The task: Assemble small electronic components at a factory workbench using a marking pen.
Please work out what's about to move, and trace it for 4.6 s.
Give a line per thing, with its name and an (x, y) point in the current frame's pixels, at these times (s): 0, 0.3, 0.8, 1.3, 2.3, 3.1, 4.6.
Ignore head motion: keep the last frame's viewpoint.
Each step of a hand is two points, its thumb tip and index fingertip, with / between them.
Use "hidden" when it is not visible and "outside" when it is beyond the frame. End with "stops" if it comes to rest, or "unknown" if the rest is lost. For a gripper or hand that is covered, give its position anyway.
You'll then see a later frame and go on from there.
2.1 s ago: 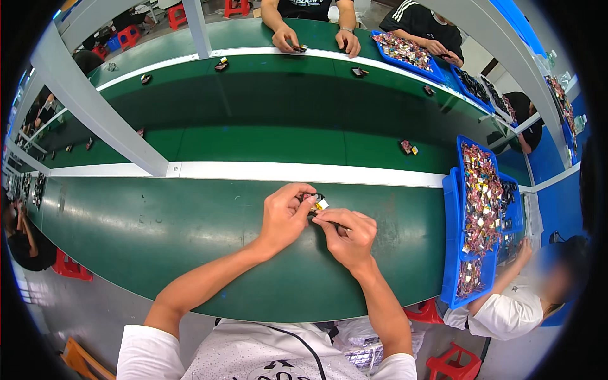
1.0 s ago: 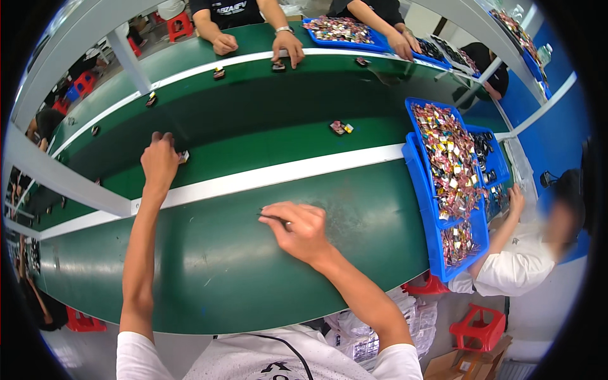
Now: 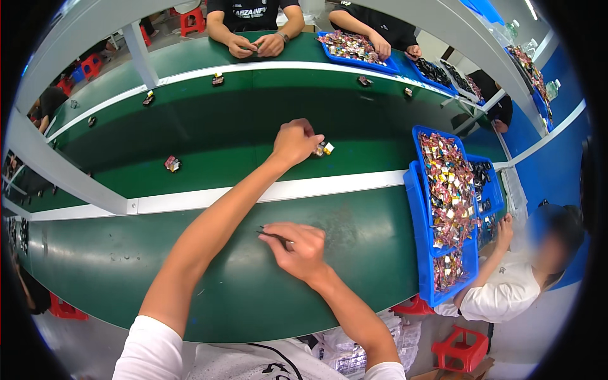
black tweezers: (276, 237) (294, 227) (294, 224) (298, 221) (302, 222) (298, 230) (286, 242)
small black electronic module with battery: (322, 148) (262, 202) (247, 226) (247, 229) (255, 225) stops
left hand: (317, 137)/(309, 139) (267, 184)/(266, 185) (260, 215)/(259, 211) (265, 218)/(262, 215) (260, 218)/(267, 210) (258, 219)/(266, 211) (263, 223)/(265, 213)
right hand: (266, 232)/(270, 231) (277, 229)/(282, 226) (282, 227)/(288, 223) (281, 226)/(287, 222) (284, 227)/(290, 222) (277, 230)/(284, 227) (273, 236)/(272, 238)

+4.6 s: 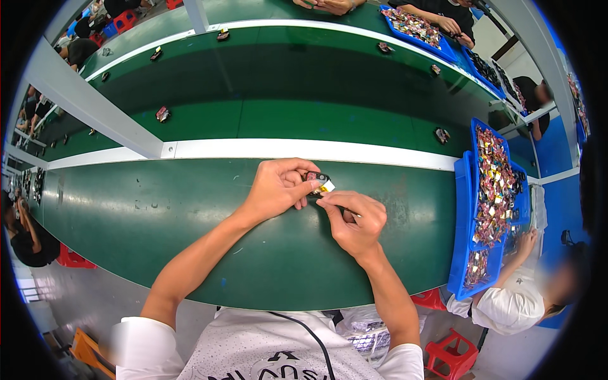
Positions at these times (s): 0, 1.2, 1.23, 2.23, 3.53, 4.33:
black tweezers: (340, 207) hidden hidden (344, 191) (351, 191) hidden
small black electronic module with battery: (320, 185) (182, 110) stops
left hand: (314, 184)/(317, 174) (313, 119)/(352, 180) (284, 165)/(328, 229) (152, 294)/(154, 291) (232, 216)/(246, 201) (323, 197)/(361, 194)
right hand: (326, 199)/(327, 201) (343, 194)/(349, 190) (342, 192)/(348, 188) (335, 189)/(341, 185) (348, 190)/(353, 187) (335, 195)/(342, 189)

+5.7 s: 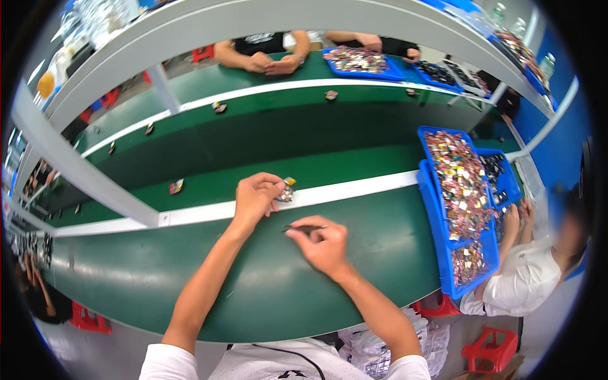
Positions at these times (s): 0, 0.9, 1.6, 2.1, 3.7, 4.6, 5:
black tweezers: (304, 229) (315, 229) (318, 227) (319, 226) hidden (316, 228) (316, 230)
small black electronic module with battery: (285, 192) (279, 224) (277, 223) (276, 224) (269, 228) (266, 225) (261, 221)
left hand: (283, 185)/(282, 183) (281, 220)/(280, 219) (282, 221)/(281, 219) (282, 222)/(281, 220) (280, 223)/(287, 222) (282, 226)/(287, 220) (280, 222)/(284, 217)
right hand: (293, 230)/(299, 227) (304, 231)/(311, 227) stops

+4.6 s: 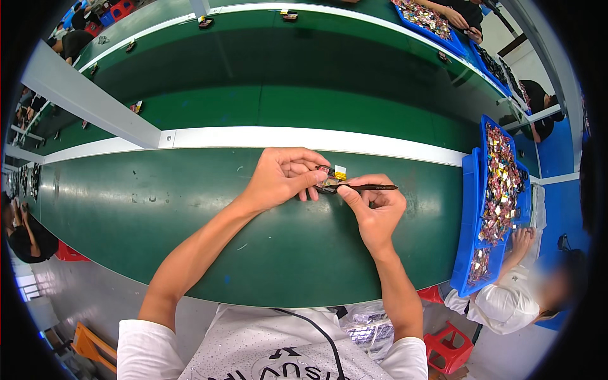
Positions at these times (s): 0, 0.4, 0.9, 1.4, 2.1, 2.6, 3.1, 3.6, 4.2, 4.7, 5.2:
black tweezers: (363, 187) (364, 189) (358, 195) (356, 203) (350, 194) (361, 181) (368, 168) (345, 151) (335, 148) (335, 155) (326, 169)
small black electronic module with battery: (330, 180) (325, 172) (323, 174) (334, 174) (336, 182) (282, 93) (191, 87) stops
left hand: (322, 173)/(327, 166) (320, 168)/(325, 162) (322, 169)/(326, 164) (325, 175)/(327, 166) (318, 158)/(316, 151) (284, 111)/(278, 102) (313, 165)/(315, 159) (311, 167)/(315, 153) (304, 157)/(306, 147) (307, 159)/(309, 147) (308, 170)/(310, 161)
right hand: (342, 186)/(350, 183) (342, 187)/(351, 183) (338, 190)/(346, 188) (337, 193)/(340, 196) (339, 188)/(344, 189) (349, 178)/(357, 175) (351, 167)/(358, 164) (331, 150)/(339, 148) (327, 150)/(343, 172) (327, 157)/(336, 158) (318, 169)/(325, 164)

